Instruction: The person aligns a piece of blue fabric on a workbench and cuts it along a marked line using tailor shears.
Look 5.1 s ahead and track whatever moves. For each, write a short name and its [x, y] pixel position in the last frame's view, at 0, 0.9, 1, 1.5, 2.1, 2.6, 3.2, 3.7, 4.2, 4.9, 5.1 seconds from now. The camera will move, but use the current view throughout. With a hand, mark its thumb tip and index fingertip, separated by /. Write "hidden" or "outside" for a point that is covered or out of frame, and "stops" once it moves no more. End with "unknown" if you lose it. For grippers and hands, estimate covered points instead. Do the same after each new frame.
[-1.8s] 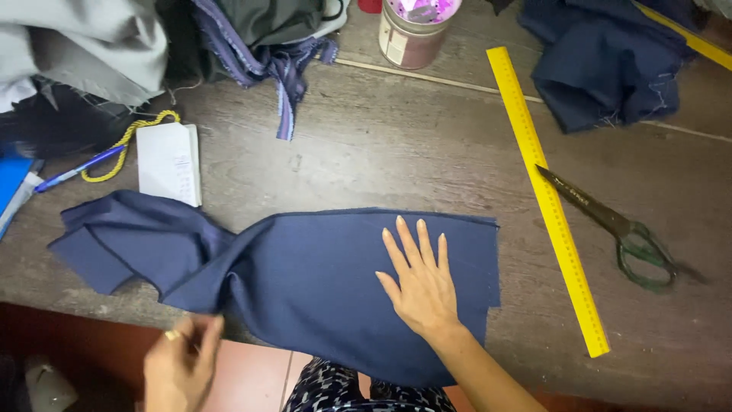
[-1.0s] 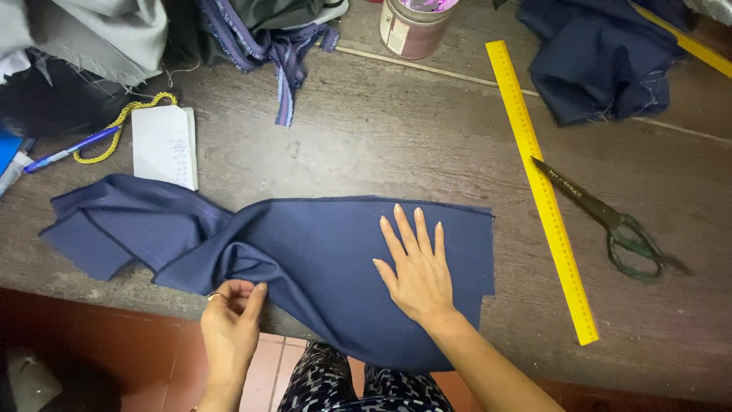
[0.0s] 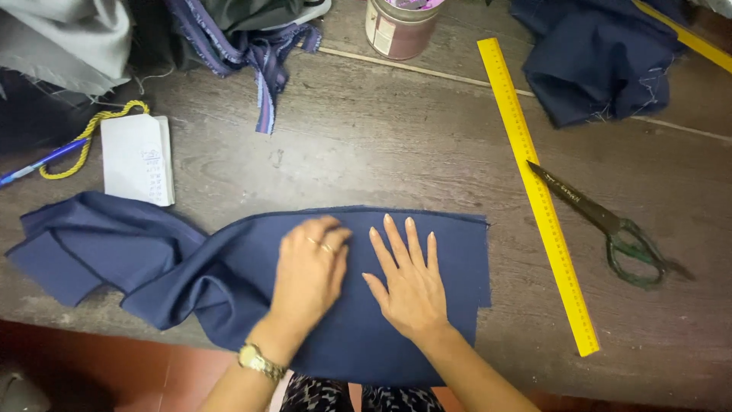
navy blue fabric piece: [292, 280] [289, 272] [279, 270] [279, 276] stops
left hand: [341, 248]/[344, 233] [289, 225]/[290, 201] [338, 242]/[345, 214] [384, 266]/[387, 219] [388, 260]/[390, 229] [405, 258]/[422, 238] [405, 263]/[430, 244] [397, 259]/[411, 233] [379, 254]/[389, 229] [416, 258]/[427, 216] [373, 261]/[369, 212]
right hand: [366, 274]/[372, 230] [366, 272]/[375, 229] [369, 274]/[379, 229] [411, 270]/[424, 229] [456, 272]/[454, 243] [486, 272]/[475, 250] [476, 268]/[472, 243] [425, 254]/[439, 213] [413, 256]/[426, 218] [426, 255]/[440, 217] [425, 254]/[440, 216]

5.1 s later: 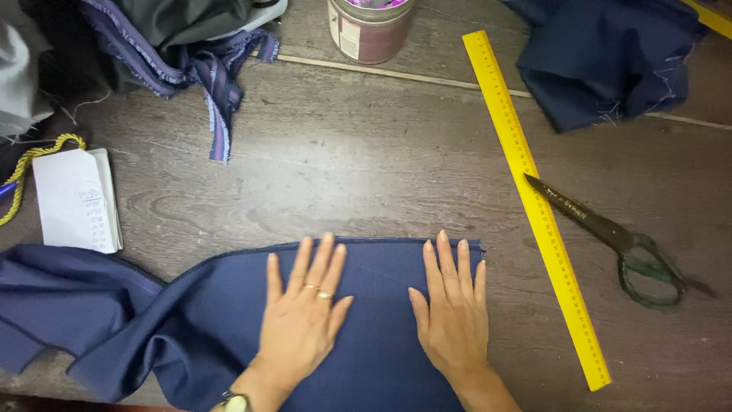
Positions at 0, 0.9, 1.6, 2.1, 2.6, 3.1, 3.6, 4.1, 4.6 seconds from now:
left hand: [352, 301]/[343, 248] [328, 296]/[310, 244] [328, 295]/[300, 243] [328, 293]/[292, 245] [328, 312]/[310, 267] stops
right hand: [411, 290]/[426, 245] [410, 290]/[428, 246] [412, 289]/[428, 245] [411, 290]/[427, 248] [411, 289]/[431, 246] [451, 291]/[459, 250] [537, 297]/[523, 272] [517, 289]/[493, 270] [523, 288]/[497, 268]

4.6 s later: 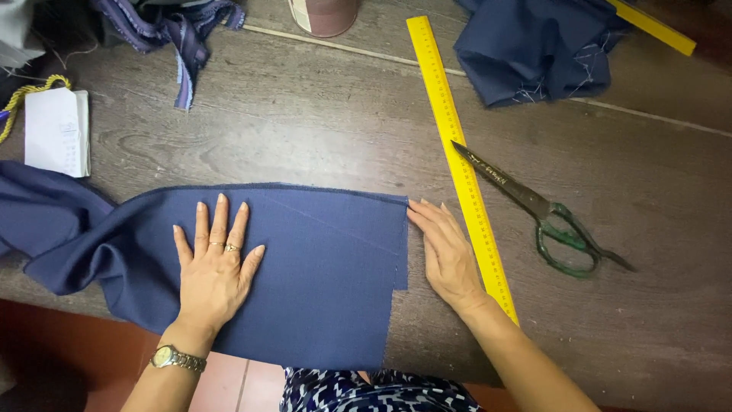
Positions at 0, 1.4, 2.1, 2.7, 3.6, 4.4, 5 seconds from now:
navy blue fabric piece: [200, 261] [200, 261] [219, 256] [214, 255] [220, 253] [218, 249] [208, 257]
left hand: [262, 248]/[247, 206] [337, 250]/[333, 226] [386, 205]/[385, 201] [321, 225]/[314, 224] [320, 223]/[312, 221] [379, 223]/[384, 203] [376, 245]/[392, 217]
right hand: [427, 231]/[406, 212] [445, 244]/[435, 228] [449, 230]/[430, 225] [406, 239]/[384, 238] [404, 251]/[386, 255] [433, 221]/[414, 225] [434, 221]/[419, 221]

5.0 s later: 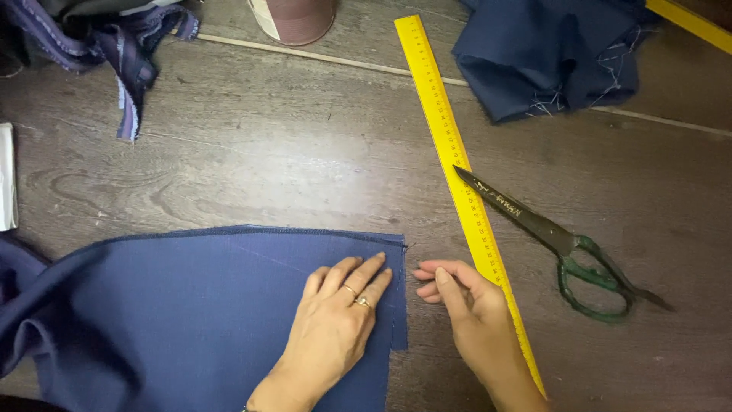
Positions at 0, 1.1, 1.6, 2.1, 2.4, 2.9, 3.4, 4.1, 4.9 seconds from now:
green-handled tailor shears: [555, 238] [555, 238] [555, 238] [555, 238] [555, 238] [558, 240] [554, 237] [567, 291] [543, 272]
left hand: [369, 303]/[387, 269] [332, 300]/[318, 249] [284, 295]/[265, 239] [306, 302]/[302, 249] [309, 302]/[305, 249] [314, 304]/[308, 248] [384, 298]/[382, 252] [379, 308]/[366, 258] [391, 310]/[380, 260]
right hand: [439, 272]/[421, 269] [347, 291]/[366, 235] [326, 293]/[343, 238] [327, 292]/[344, 236] [384, 283]/[392, 223] [583, 294]/[586, 246] [578, 293]/[576, 230] [555, 310]/[565, 309] [551, 295]/[538, 293]

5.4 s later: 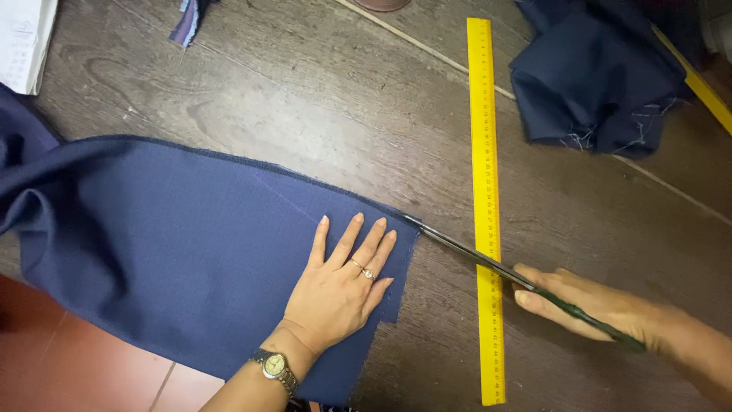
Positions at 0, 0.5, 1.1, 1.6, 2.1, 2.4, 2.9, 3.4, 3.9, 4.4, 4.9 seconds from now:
green-handled tailor shears: [522, 282] [520, 284] [517, 283] [520, 284] [503, 275] [501, 274] [504, 271] [524, 284] [491, 269] [489, 269] [485, 267]
right hand: [520, 298]/[510, 269] [515, 300]/[505, 299] [511, 299]/[513, 310] [517, 301]/[503, 302] [491, 291]/[491, 303] [489, 290]/[496, 305] [499, 288]/[480, 287] [518, 300]/[500, 294] [489, 286]/[481, 264] [487, 283]/[465, 279] [474, 280]/[479, 297]

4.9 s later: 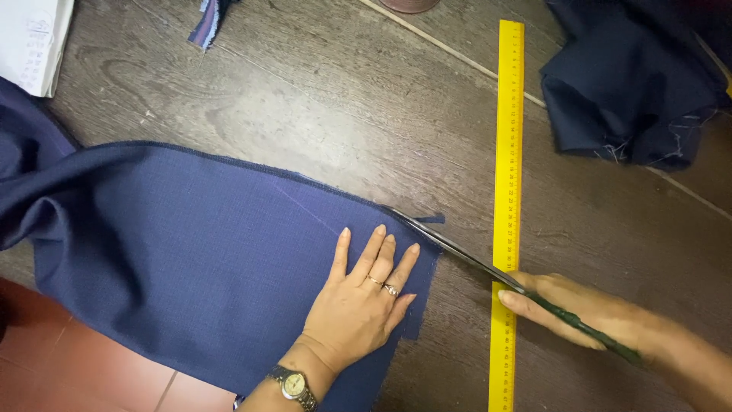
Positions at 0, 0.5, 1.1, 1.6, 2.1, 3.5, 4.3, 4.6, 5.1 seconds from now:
green-handled tailor shears: [511, 283] [511, 281] [507, 278] [507, 279] [547, 250] [466, 224] [457, 236] stops
left hand: [413, 299]/[419, 248] [413, 300]/[418, 248] [413, 299]/[418, 248] [413, 299]/[418, 248] [394, 280]/[380, 222] [346, 224]/[279, 178] stops
right hand: [501, 298]/[504, 313] [499, 297]/[514, 315] [495, 293]/[518, 311] [496, 298]/[499, 293] [537, 271]/[552, 272] [462, 240]/[470, 233] [496, 308]/[454, 249] [461, 256]/[482, 256] [449, 249]/[464, 249]

